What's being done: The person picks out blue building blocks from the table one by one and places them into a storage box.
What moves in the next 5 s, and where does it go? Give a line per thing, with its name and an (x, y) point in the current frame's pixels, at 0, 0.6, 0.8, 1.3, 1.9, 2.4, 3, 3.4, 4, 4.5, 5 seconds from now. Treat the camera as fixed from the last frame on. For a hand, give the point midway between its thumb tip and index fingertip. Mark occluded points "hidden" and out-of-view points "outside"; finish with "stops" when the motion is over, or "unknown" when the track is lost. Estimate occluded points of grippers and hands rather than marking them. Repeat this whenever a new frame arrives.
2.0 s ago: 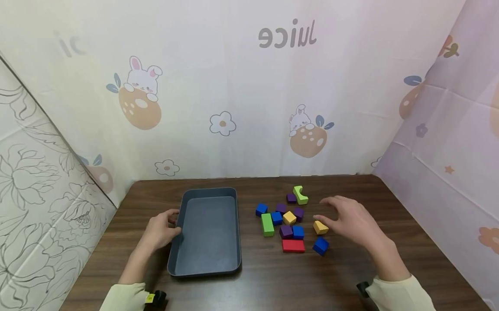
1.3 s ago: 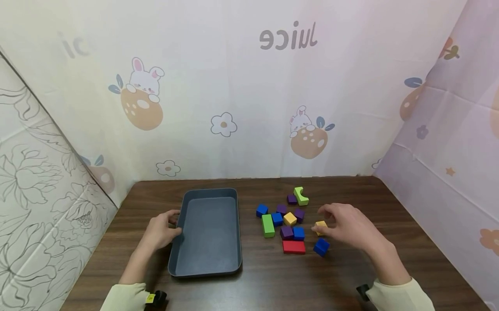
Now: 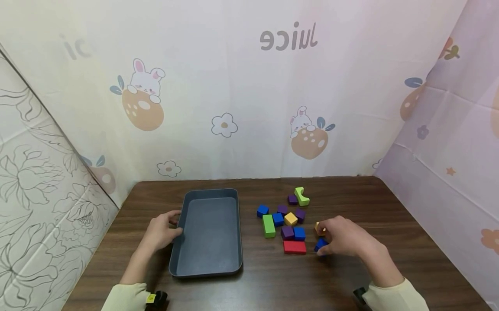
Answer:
blue cube block: (321, 246) (321, 246) (321, 247) (321, 247) (321, 246) (321, 245) (320, 245) (320, 244) (320, 244) (320, 244) (316, 236)

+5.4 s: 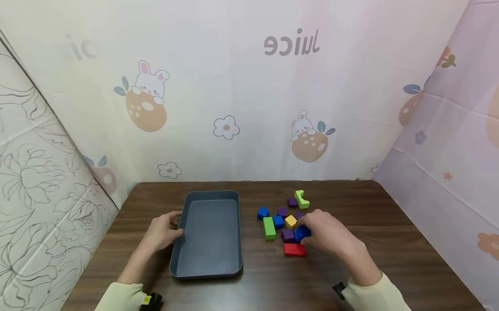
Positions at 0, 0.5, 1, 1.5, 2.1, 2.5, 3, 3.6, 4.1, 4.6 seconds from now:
blue cube block: (302, 233) (286, 229) (264, 225) (247, 222) (226, 220) (215, 219) (207, 217) (198, 218) (189, 223) (192, 228)
right hand: (308, 240) (290, 233) (267, 231) (250, 227) (227, 226) (217, 224) (208, 221) (199, 223) (191, 227) (195, 233)

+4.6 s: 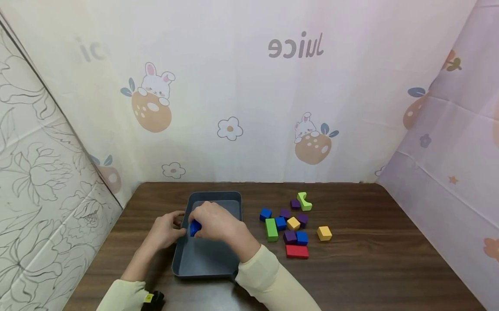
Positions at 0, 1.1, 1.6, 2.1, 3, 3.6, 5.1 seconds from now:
blue cube block: (195, 228) (195, 245) (196, 250) (196, 251) stops
right hand: (198, 232) (199, 251) (201, 256) (201, 257) (203, 258) (203, 258) (239, 235)

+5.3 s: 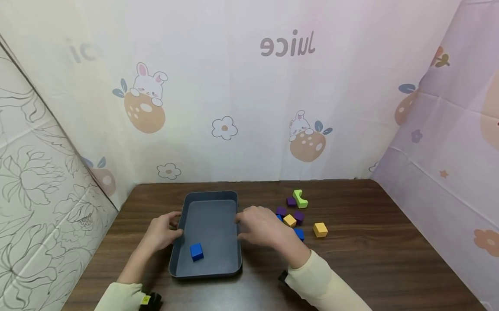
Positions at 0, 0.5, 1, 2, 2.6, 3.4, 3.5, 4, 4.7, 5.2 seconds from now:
right hand: (244, 234) (267, 233) (287, 233) (300, 239) (303, 240) (304, 238) stops

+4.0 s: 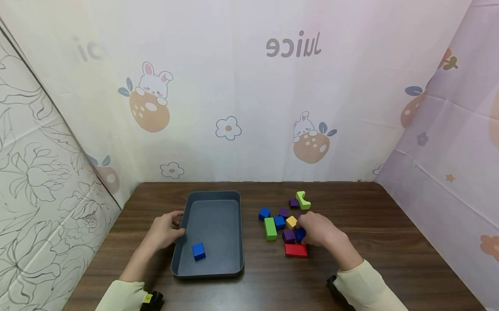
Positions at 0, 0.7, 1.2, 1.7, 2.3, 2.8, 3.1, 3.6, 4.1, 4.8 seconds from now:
blue cube block: (301, 235) (302, 234) (302, 234) (302, 234) (302, 233) (300, 232) (299, 232) (291, 231) (284, 229) (263, 223)
right hand: (309, 240) (310, 240) (310, 240) (310, 239) (309, 239) (307, 240) (305, 241) (298, 238) (290, 235) (268, 229)

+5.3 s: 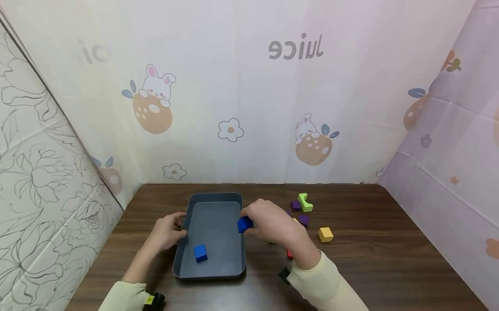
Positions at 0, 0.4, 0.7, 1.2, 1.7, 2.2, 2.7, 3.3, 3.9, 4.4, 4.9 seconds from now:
blue cube block: (245, 225) (231, 226) (220, 230) (214, 237) (213, 242) (212, 248) stops
right hand: (249, 231) (235, 233) (223, 237) (221, 246) (219, 250) (220, 254) (219, 256) (218, 257) (222, 247) (231, 236) (245, 231)

